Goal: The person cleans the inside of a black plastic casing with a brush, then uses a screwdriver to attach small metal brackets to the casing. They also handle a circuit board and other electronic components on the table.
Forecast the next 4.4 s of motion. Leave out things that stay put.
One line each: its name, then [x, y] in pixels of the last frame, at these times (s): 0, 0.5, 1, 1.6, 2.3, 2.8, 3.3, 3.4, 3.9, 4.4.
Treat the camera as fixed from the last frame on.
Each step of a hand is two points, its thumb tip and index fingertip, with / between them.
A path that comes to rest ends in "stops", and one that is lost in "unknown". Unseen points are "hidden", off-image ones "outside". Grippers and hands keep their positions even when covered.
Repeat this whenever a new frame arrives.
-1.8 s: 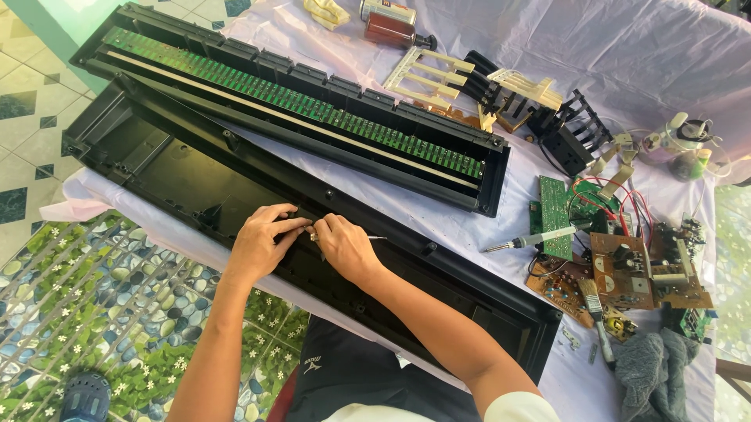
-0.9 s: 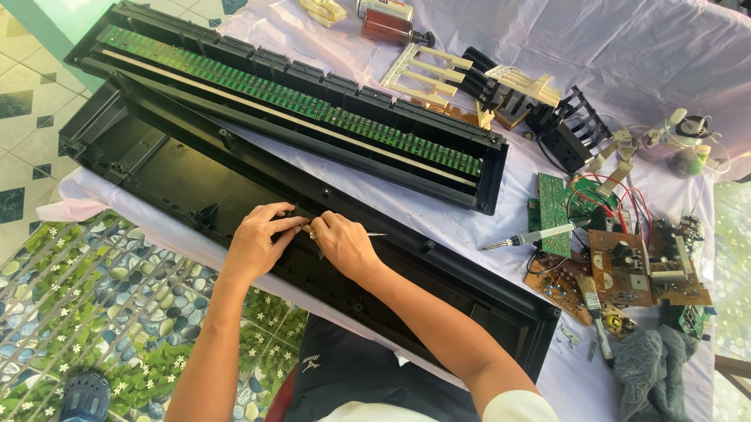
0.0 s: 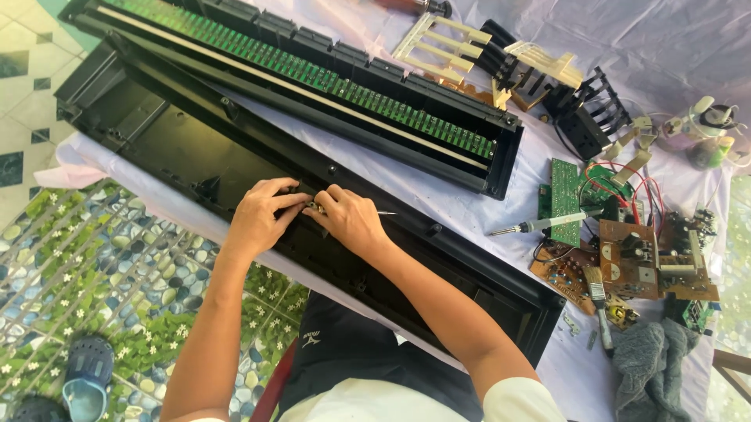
small screwdriver with brass cap: [352, 211] [353, 213] [343, 185] [330, 185] [330, 190] [327, 191] [321, 191] stops
right hand: [311, 211]/[324, 206] [318, 216]/[324, 210] [324, 184]/[326, 184] [312, 187]/[316, 184] [319, 194]/[317, 184] [316, 197]/[322, 188] [305, 199]/[315, 189] [301, 197]/[317, 188] [304, 196]/[304, 186] [303, 195]/[302, 178]

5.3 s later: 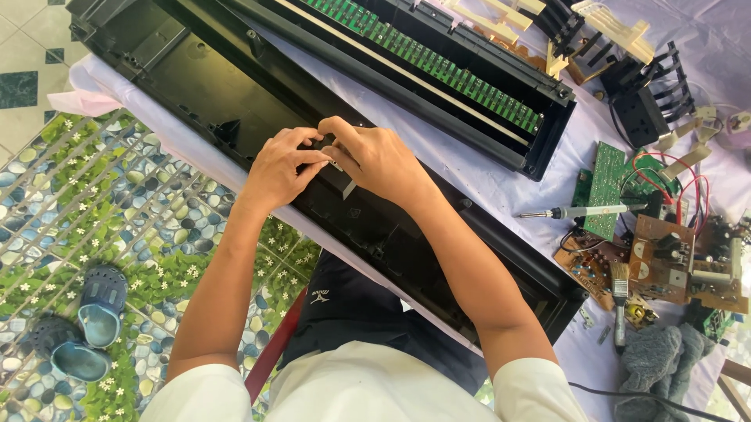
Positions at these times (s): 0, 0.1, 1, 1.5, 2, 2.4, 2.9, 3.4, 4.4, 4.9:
right hand: [329, 150]/[320, 132] [327, 148]/[318, 123] [328, 148]/[313, 120] [325, 149]/[309, 118] [329, 149]/[314, 123] [329, 149]/[313, 125] [325, 150]/[317, 133] [325, 149]/[311, 126] [330, 149]/[312, 129] [333, 146]/[322, 130]

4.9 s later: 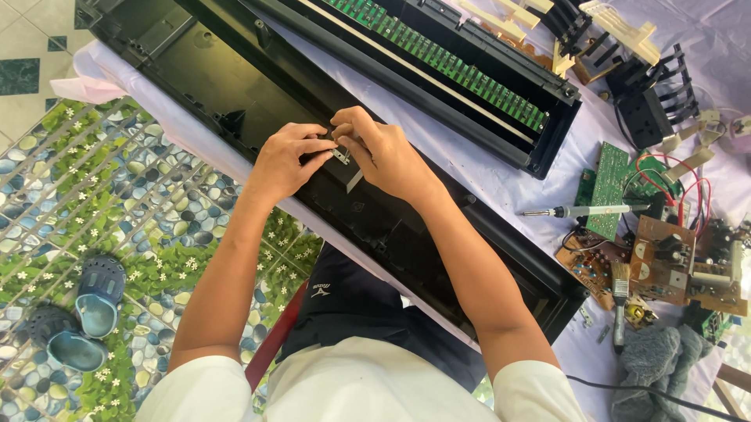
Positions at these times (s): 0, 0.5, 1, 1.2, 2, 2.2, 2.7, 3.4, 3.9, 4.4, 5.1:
small screwdriver with brass cap: [339, 134] [333, 128] [331, 128] [332, 128] [320, 125] [327, 128] [503, 117] [628, 353] [624, 353] [531, 334] [517, 329]
small flat metal bracket: [603, 334] [603, 334] [603, 334] [603, 334] [603, 334] [603, 334] [603, 334] [603, 334] [559, 327] [504, 318] [492, 318]
left hand: [329, 153]/[335, 145] [329, 153]/[334, 146] [330, 153]/[334, 147] [329, 154]/[334, 147] [329, 153]/[328, 151] [329, 154]/[331, 148] [341, 154]/[350, 136] [450, 209]/[462, 179] [437, 211]/[448, 197] [473, 267]/[493, 248] [469, 311]/[491, 298]
right hand: [341, 137]/[331, 120] [331, 127]/[321, 111] [326, 129]/[316, 115] [328, 130]/[317, 115] [320, 129]/[304, 99] [324, 131]/[307, 107] [481, 129]/[505, 83] [606, 340]/[617, 345] [610, 344]/[610, 347] [521, 325]/[520, 322] [506, 323]/[503, 318]

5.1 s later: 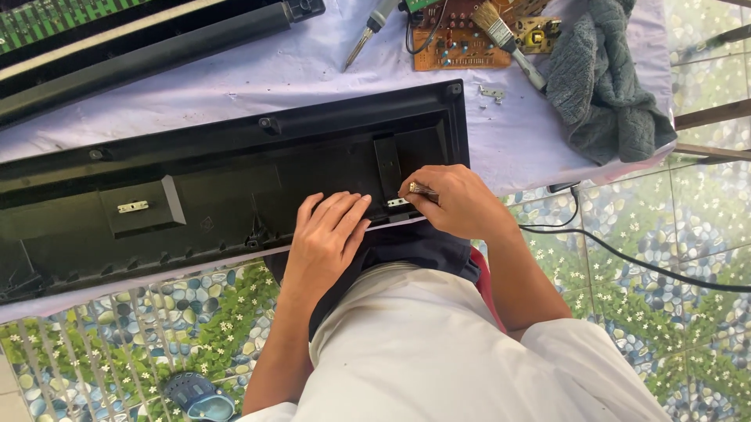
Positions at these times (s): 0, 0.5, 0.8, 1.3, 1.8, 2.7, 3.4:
small screwdriver with brass cap: [424, 191] [418, 195] [420, 198] [421, 202] [506, 149] [526, 108] [511, 107]
left hand: [369, 222]/[372, 195] [374, 222]/[385, 206] [370, 222]/[386, 206] [374, 223]/[392, 205] [374, 225]/[393, 207] [375, 222]/[395, 205] [373, 219]/[385, 204]
right hand: [409, 197]/[405, 193] [402, 208]/[402, 197] [406, 208]/[406, 201] [408, 208]/[405, 206] [470, 146]/[472, 134] [502, 109]/[504, 99] [492, 108]/[493, 100]

